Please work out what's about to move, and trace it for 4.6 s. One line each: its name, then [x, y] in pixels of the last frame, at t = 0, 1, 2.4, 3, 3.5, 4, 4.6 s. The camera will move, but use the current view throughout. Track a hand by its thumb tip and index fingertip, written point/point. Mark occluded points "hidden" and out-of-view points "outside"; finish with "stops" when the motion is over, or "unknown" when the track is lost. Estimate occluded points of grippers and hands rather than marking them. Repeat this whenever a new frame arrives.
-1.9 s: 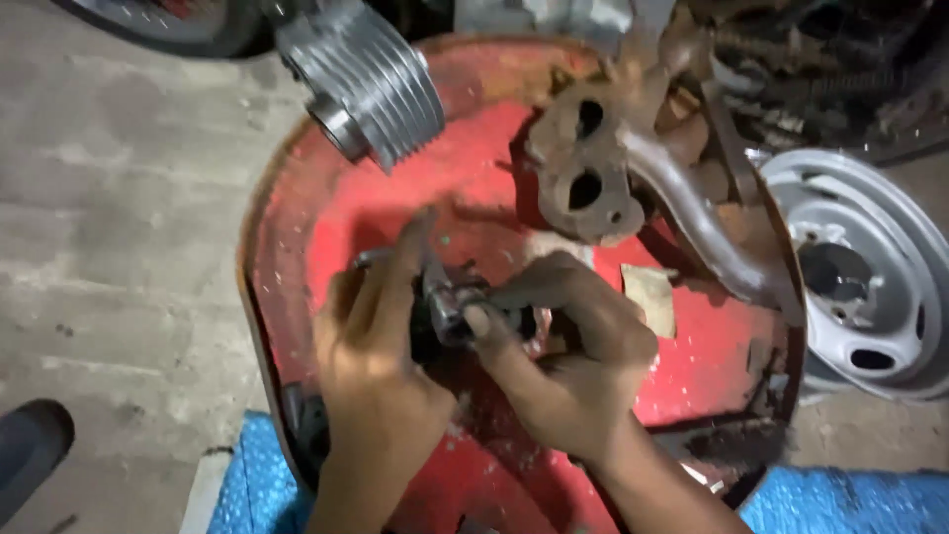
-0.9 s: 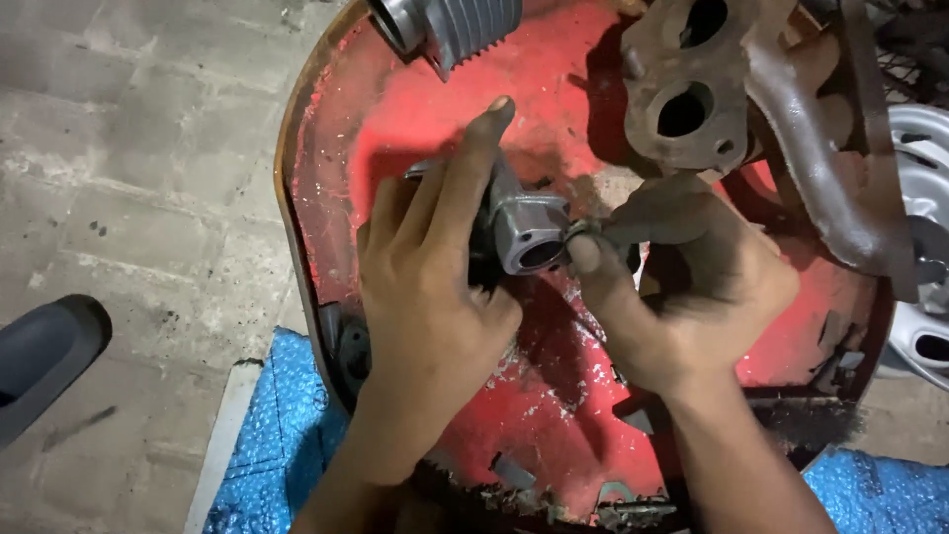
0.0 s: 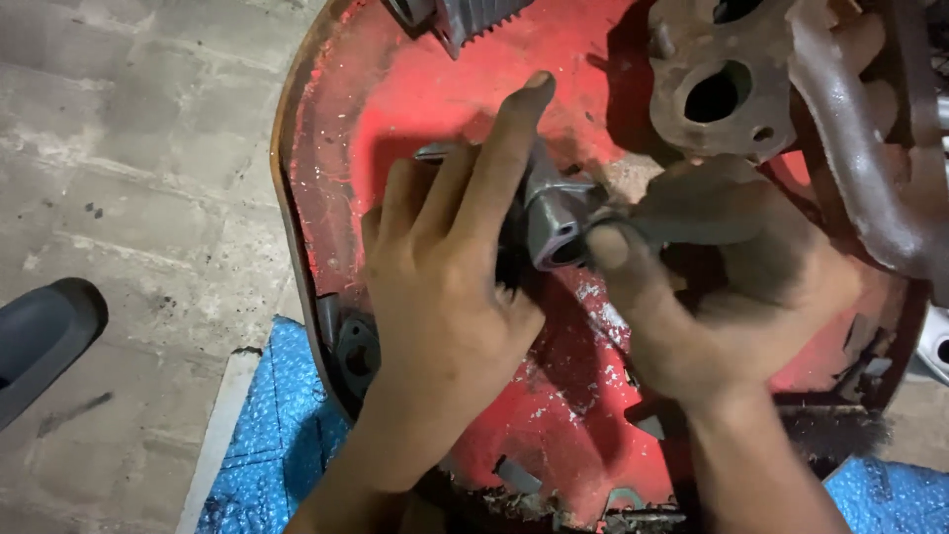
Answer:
small dark piece of sandpaper: [608, 221] [608, 222] [534, 266] [568, 232] [539, 262] [550, 238] [571, 258]
left hand: [490, 263]/[532, 100] [493, 274]/[513, 117] [514, 248]/[529, 108] [526, 249]/[528, 108] [506, 249]/[526, 110] [520, 225]/[530, 114] [502, 257]/[539, 113]
right hand: [612, 230]/[647, 228] [610, 234]/[655, 240] [539, 274]/[585, 278] [578, 239]/[621, 263] [550, 267]/[584, 274] [566, 244]/[603, 250] [572, 267]/[631, 283]

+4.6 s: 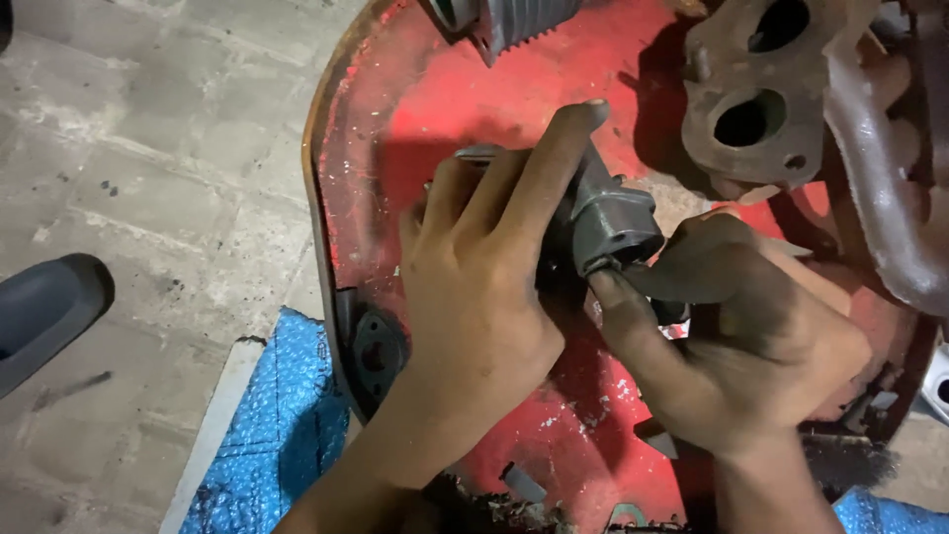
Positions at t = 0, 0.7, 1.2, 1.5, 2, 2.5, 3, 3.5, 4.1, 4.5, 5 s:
gray metal carburetor: [589, 205] [563, 205] [571, 207] [571, 203] [565, 205] [560, 202] [564, 203] [559, 203] [557, 205] stops
small dark piece of sandpaper: [602, 266] [616, 269] [601, 275] [584, 271] [633, 251] [578, 271] [623, 252] [594, 270] [586, 267] [629, 246] [607, 261]
left hand: [531, 260]/[587, 121] [545, 239]/[557, 114] [576, 221]/[567, 115] [567, 245]/[564, 111] [534, 261]/[556, 112] [541, 245]/[553, 107] [552, 221]/[551, 104] [561, 213]/[550, 108] [548, 239]/[550, 109] [515, 258]/[548, 109] [553, 234]/[545, 108]
right hand: [602, 274]/[660, 295] [601, 264]/[651, 291] [621, 263]/[647, 288] [592, 268]/[646, 284] [637, 247]/[695, 291] [588, 273]/[618, 288] [631, 248]/[678, 296] [599, 268]/[644, 274] [612, 274]/[634, 283] [637, 251]/[681, 280] [607, 270]/[659, 295]

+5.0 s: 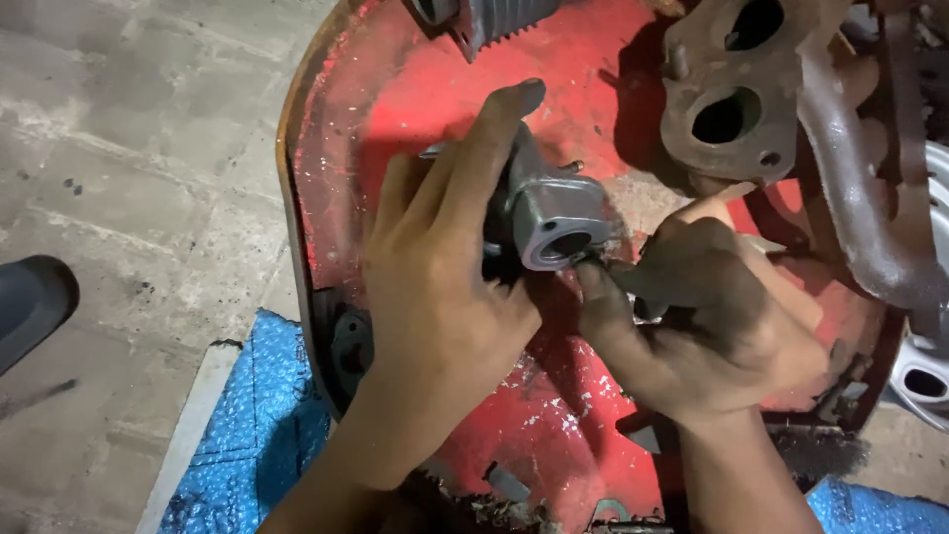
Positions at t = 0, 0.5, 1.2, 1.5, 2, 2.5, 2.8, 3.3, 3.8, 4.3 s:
gray metal carburetor: [534, 199] [543, 200] [535, 202] [531, 201] [531, 197] [551, 200] [556, 196] [546, 201] [538, 199] [551, 205]
small dark piece of sandpaper: [590, 258] [571, 270] [598, 253] [567, 260] [567, 265] [566, 259] [567, 260] [557, 277] [545, 275] [573, 271]
left hand: [536, 231]/[526, 103] [511, 236]/[535, 101] [524, 235]/[530, 105] [515, 243]/[529, 102] [518, 234]/[523, 99] [527, 237]/[542, 104] [533, 242]/[547, 97] [536, 247]/[541, 108] [513, 252]/[532, 104] [523, 273]/[545, 114]
right hand: [591, 267]/[642, 291] [567, 266]/[611, 284] [604, 264]/[641, 238] [578, 271]/[624, 208] [571, 271]/[612, 219] [581, 265]/[633, 214] [585, 260]/[645, 219] [571, 281]/[637, 224] [587, 269]/[608, 260] [589, 276]/[633, 252]

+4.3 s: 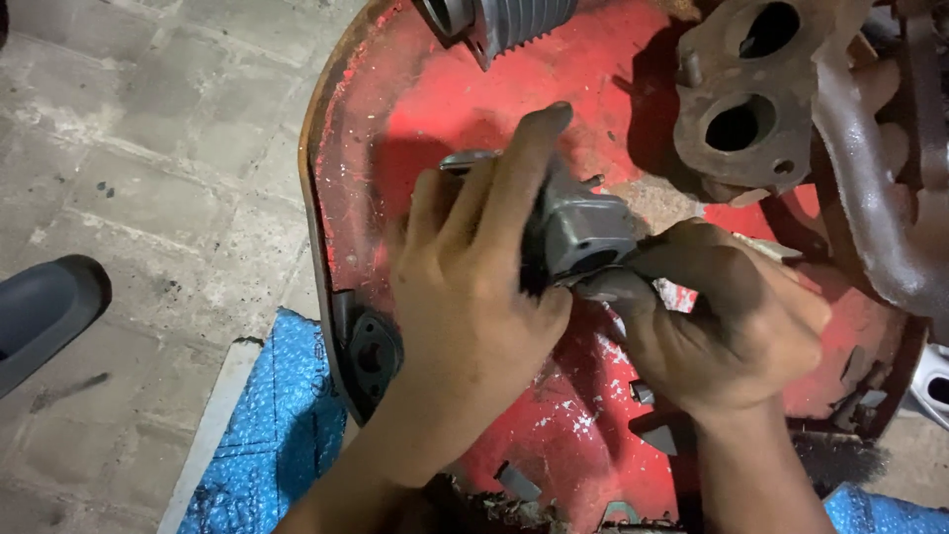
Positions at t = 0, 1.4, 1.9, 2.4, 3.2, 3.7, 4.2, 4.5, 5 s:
gray metal carburetor: [564, 212] [549, 205] [548, 202] [557, 206] [568, 206] [553, 206] [546, 202] [558, 200] [579, 210]
small dark piece of sandpaper: [584, 276] [565, 273] [560, 276] [576, 276] [586, 269] [566, 275] [560, 271] [545, 267] [562, 268]
left hand: [535, 277]/[558, 125] [531, 240]/[549, 122] [534, 236]/[547, 113] [544, 245]/[550, 114] [546, 284]/[566, 117] [542, 272]/[551, 115] [564, 253]/[542, 104] [537, 255]/[556, 107] [544, 241]/[584, 106]
right hand: [600, 282]/[644, 258] [578, 266]/[657, 257] [603, 285]/[652, 267] [597, 288]/[642, 258] [628, 251]/[677, 253] [591, 260]/[650, 266] [592, 261]/[640, 271] [575, 255]/[632, 259] [586, 265]/[612, 170]

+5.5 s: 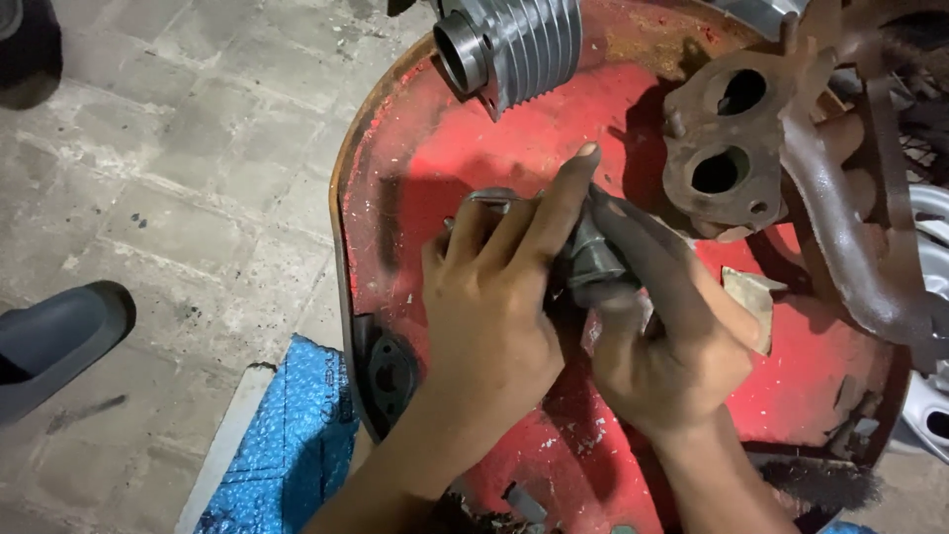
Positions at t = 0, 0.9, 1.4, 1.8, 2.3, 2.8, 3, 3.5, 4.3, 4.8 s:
gray metal carburetor: [581, 246] [585, 278] [550, 266] [549, 263] [553, 264] [570, 275] [556, 266] [570, 273] stops
small dark piece of sandpaper: [608, 292] [707, 216] [606, 277] [602, 278] [611, 275] [623, 295] [611, 288] [616, 292] [617, 299] [621, 298]
left hand: [573, 259]/[582, 159] [591, 270]/[618, 207] [513, 282]/[566, 188] [491, 300]/[565, 186] [518, 274]/[572, 181] [554, 276]/[604, 195] [526, 292]/[579, 184] [553, 285]/[608, 203] [579, 268]/[627, 199] [540, 283]/[619, 196]
right hand: [622, 294]/[611, 215] [733, 231]/[707, 220] [640, 289]/[632, 274] [636, 291]/[622, 277] [645, 282]/[635, 275] [650, 298]/[640, 282] [645, 297]/[638, 288] [644, 297]/[630, 287] [648, 303]/[633, 288] [653, 299]/[635, 289]

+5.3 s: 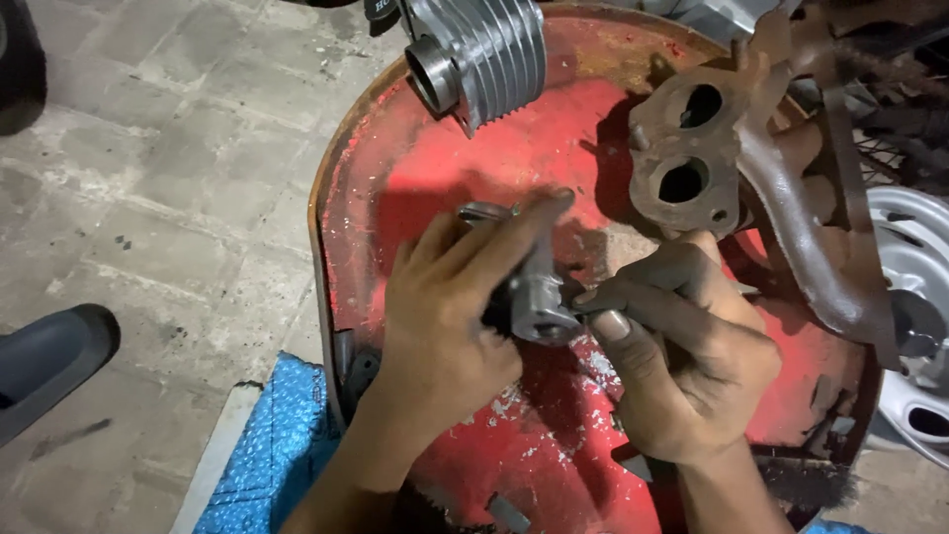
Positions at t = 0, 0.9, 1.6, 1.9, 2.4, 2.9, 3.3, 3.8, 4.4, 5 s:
gray metal carburetor: [523, 282] [514, 284] [557, 297] [529, 289] [516, 284] [492, 281] [475, 281] [493, 287] [523, 313] [521, 316]
small dark piece of sandpaper: [577, 307] [566, 313] [577, 326] [577, 323] [570, 313] [555, 289] [543, 299] [555, 305] [588, 303] [592, 300]
left hand: [489, 327]/[557, 203] [477, 321]/[541, 204] [583, 299]/[608, 227] [499, 289]/[568, 224] [474, 310]/[544, 211] [517, 285]/[515, 204] [500, 292]/[476, 220] [513, 299]/[475, 252] [539, 361]/[534, 296] [541, 417]/[520, 289]
right hand: [607, 311]/[588, 299] [591, 320]/[579, 306] [605, 337]/[590, 309] [602, 325]/[591, 309] [598, 318]/[583, 309] [583, 286]/[570, 283] [564, 304]/[558, 300] [578, 310]/[581, 295] [600, 308]/[618, 293] [600, 304]/[616, 291]

